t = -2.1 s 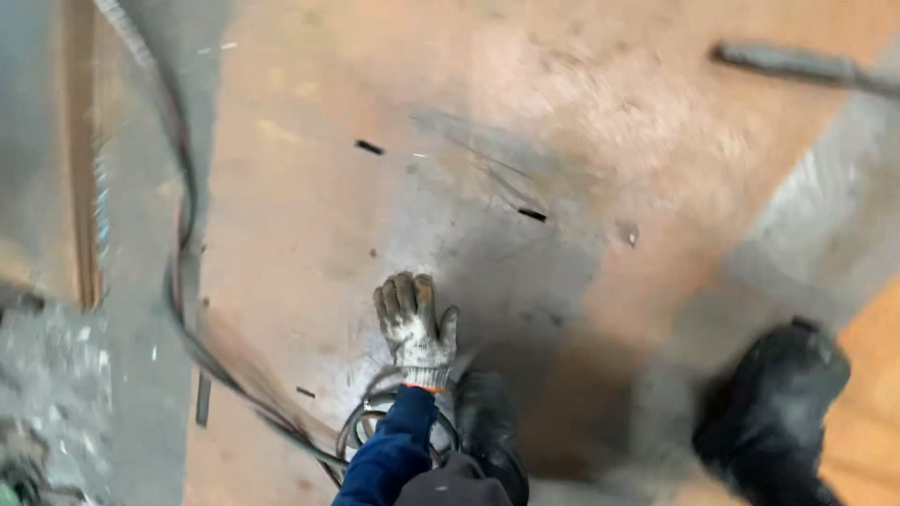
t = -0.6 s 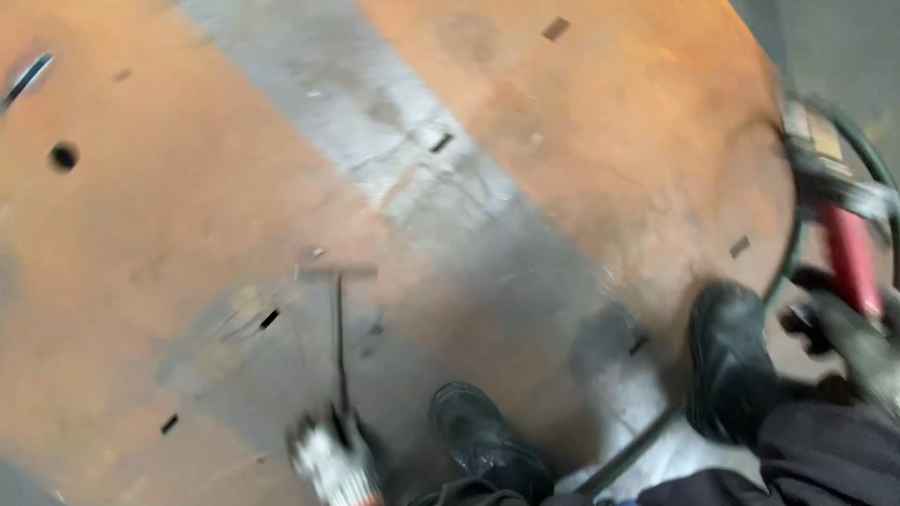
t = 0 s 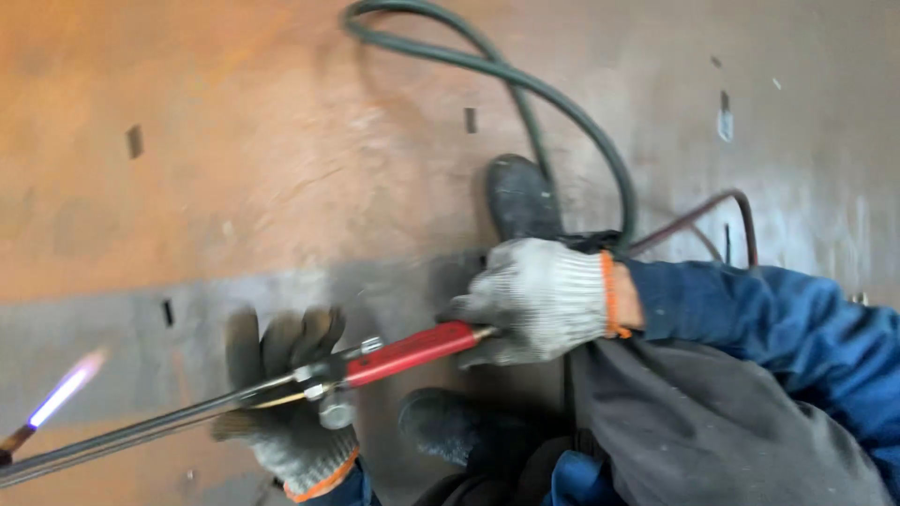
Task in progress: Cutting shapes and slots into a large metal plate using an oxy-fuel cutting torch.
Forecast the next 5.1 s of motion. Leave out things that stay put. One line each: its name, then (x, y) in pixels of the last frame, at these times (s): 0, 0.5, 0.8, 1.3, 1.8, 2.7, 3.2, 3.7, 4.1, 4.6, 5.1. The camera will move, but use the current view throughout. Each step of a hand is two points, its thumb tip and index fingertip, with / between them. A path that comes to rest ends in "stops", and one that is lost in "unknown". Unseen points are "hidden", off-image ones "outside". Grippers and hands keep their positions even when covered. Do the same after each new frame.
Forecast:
red-handled cutting torch: (326, 377) (260, 372) (249, 366) (263, 363) (302, 398) (395, 350) (357, 349) (380, 382) (379, 273) (365, 220) (371, 191)
green and red gas hoses: (584, 126) (554, 208) (528, 221) (543, 205) (566, 265) outside stops
left hand: (215, 432)/(248, 327) (153, 402)/(218, 389) (127, 408)/(193, 376) (116, 413)/(186, 357) (187, 424)/(229, 412) (295, 381)/(320, 349) (253, 415)/(255, 379) (310, 439)/(297, 419) (310, 273)/(290, 261) (373, 249)/(312, 257) (402, 180)/(339, 172)
right hand: (483, 354)/(446, 308) (626, 181)/(633, 164) (589, 193)/(597, 181) (556, 178)/(562, 168) (454, 224)/(451, 208) (470, 287)/(444, 270) (463, 299)/(442, 295) (468, 339)/(444, 336) (470, 272)/(455, 275) (465, 221)/(456, 222) (450, 212)/(458, 213)

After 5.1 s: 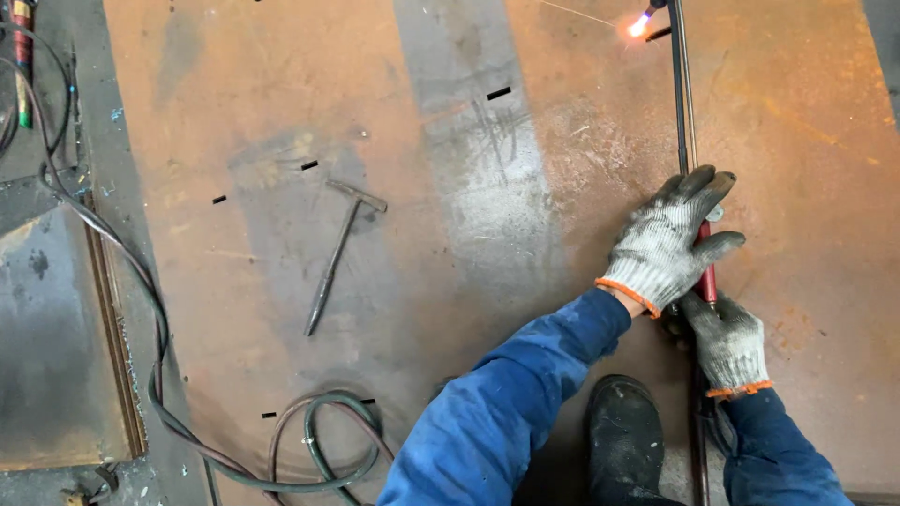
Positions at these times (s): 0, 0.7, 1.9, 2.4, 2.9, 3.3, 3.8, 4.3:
left hand: (738, 238)/(726, 173) (724, 235)/(730, 201) (715, 238)/(719, 204) stops
right hand: (687, 298)/(683, 306) (679, 307)/(675, 306) stops

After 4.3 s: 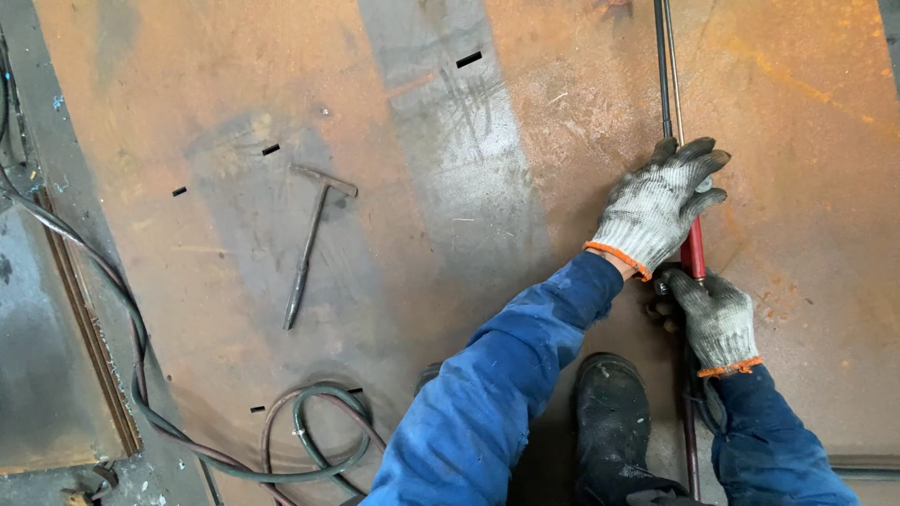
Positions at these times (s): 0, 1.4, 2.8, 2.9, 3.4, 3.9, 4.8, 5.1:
left hand: (717, 195)/(724, 157) (712, 197)/(717, 160) (709, 201)/(718, 170) (710, 203)/(717, 172) (708, 202)/(716, 173) (709, 204)/(712, 176) stops

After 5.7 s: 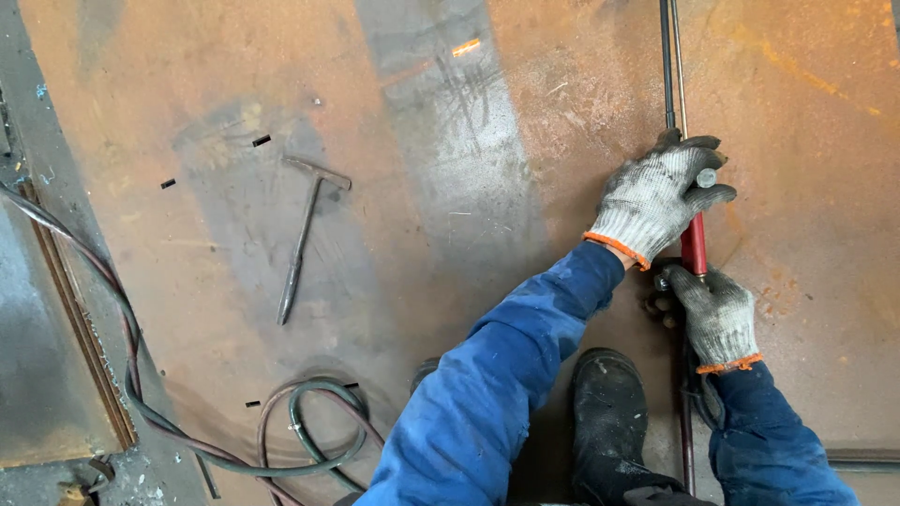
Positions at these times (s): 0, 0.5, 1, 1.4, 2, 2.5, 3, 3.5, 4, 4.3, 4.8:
left hand: (729, 195)/(718, 160) (730, 196)/(717, 163) (728, 197)/(714, 161) (729, 196)/(713, 160) (728, 197)/(708, 157) (727, 195)/(705, 157) (726, 195)/(705, 156) (723, 194)/(701, 157) (718, 193)/(698, 158) stops

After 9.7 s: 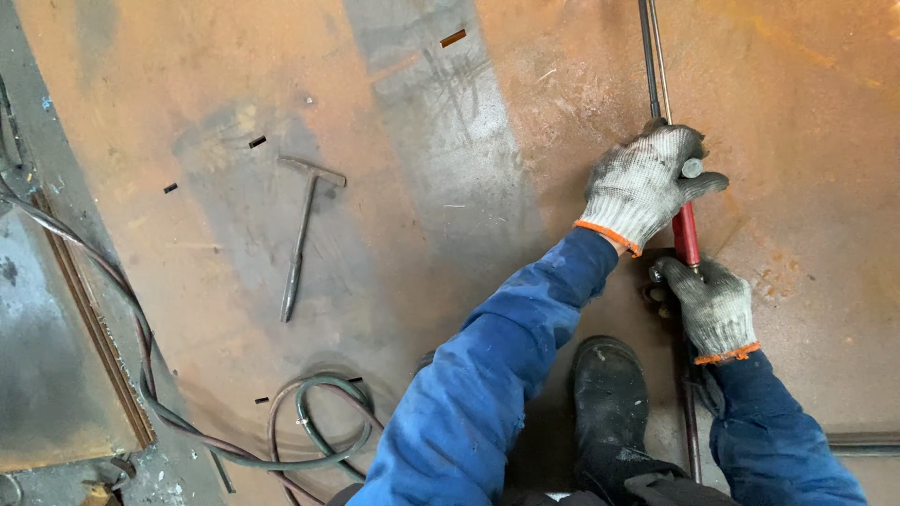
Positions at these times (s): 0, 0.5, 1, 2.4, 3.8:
red-handled cutting torch: (676, 167) (674, 168) (674, 169) (677, 171) (756, 200)
metal chipping hammer: (302, 233) (302, 233) (302, 233) (302, 233) (562, 3)
left hand: (723, 183)/(696, 149) (721, 183)/(694, 151) (722, 182)/(695, 151) (714, 187)/(712, 156) (531, 105)/(531, 103)
right hand: (665, 266)/(661, 268) (665, 267)/(660, 267) (663, 267)/(659, 270) (665, 268)/(657, 266) (705, 291)/(696, 279)

